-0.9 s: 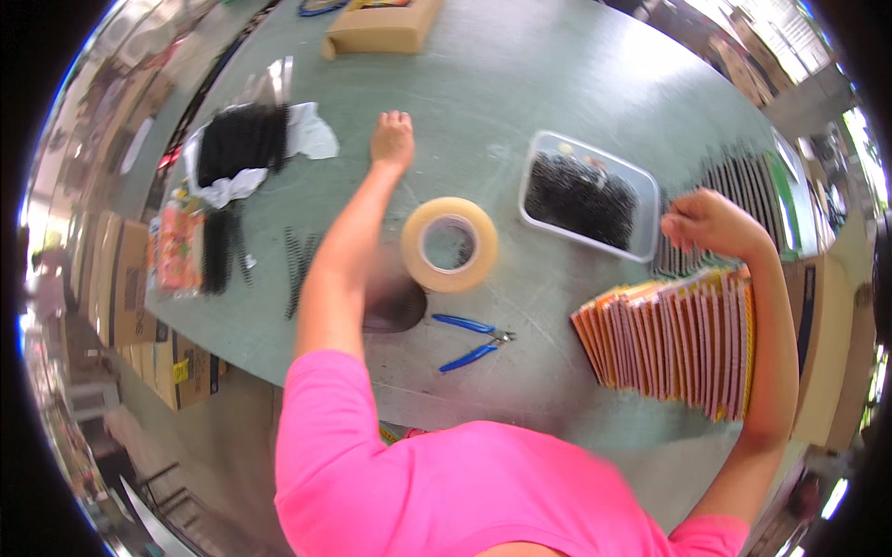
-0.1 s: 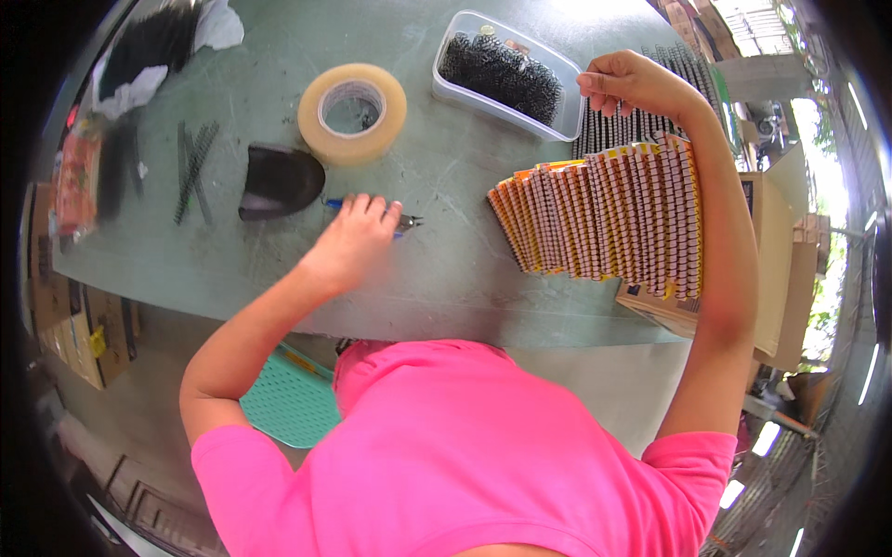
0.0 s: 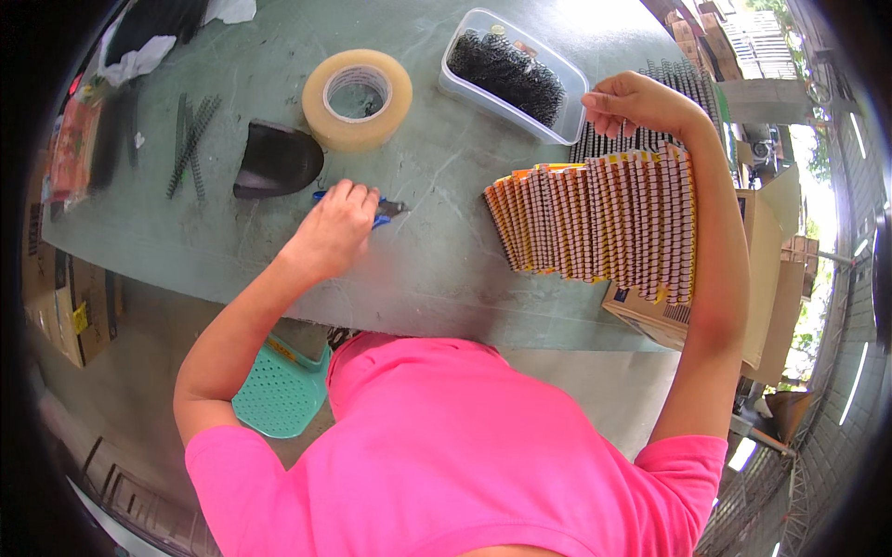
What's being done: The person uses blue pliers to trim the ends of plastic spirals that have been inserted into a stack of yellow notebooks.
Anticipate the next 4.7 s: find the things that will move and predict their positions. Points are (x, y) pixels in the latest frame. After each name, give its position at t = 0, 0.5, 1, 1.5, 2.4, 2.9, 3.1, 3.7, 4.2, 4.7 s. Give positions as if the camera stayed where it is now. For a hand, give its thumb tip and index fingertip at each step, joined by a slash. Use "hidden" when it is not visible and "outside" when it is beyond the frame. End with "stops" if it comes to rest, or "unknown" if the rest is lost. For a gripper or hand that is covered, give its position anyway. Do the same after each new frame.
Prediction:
blue-handled pliers: (374, 210) (551, 208) (554, 196) (541, 197) (559, 197) (553, 192) (566, 175) (568, 211) (559, 208) (572, 211)
left hand: (360, 233)/(373, 192) (547, 188)/(567, 209) (553, 173)/(558, 201) (551, 175)/(554, 202) (566, 177)/(569, 210) (555, 172)/(581, 206) (570, 187)/(561, 203) (564, 180)/(587, 220) (554, 181)/(574, 213) (569, 186)/(574, 208)
right hand: (580, 100)/(601, 124) (600, 156)/(594, 151) (600, 159)/(594, 154) (603, 155)/(599, 152) (613, 162)/(607, 160) (617, 166)/(607, 163) (617, 169)/(607, 166) (611, 163)/(605, 159) stops

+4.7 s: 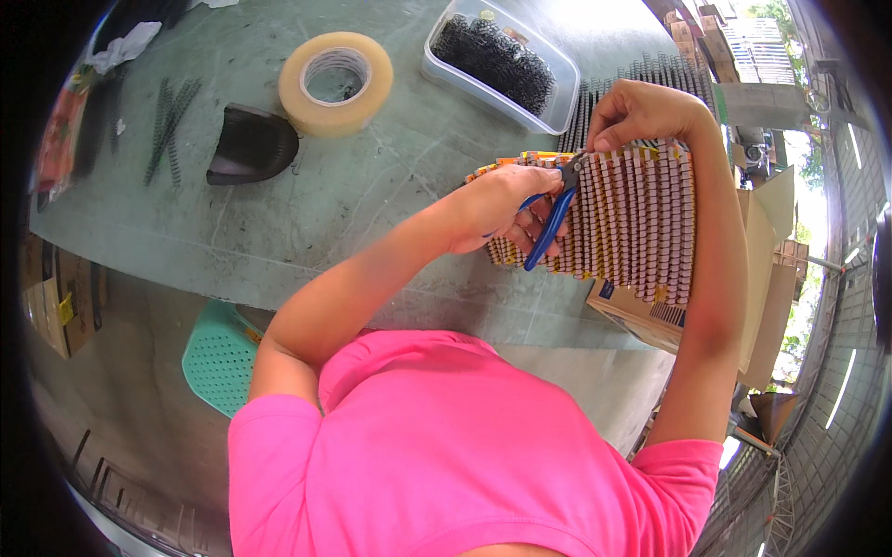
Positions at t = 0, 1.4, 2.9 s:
blue-handled pliers: (556, 203) (572, 214) (557, 178)
left hand: (555, 177)/(559, 201) (569, 171)/(585, 217) (574, 197)/(547, 169)
right hand: (599, 157)/(594, 148) (586, 147)/(592, 146) (683, 177)/(680, 125)

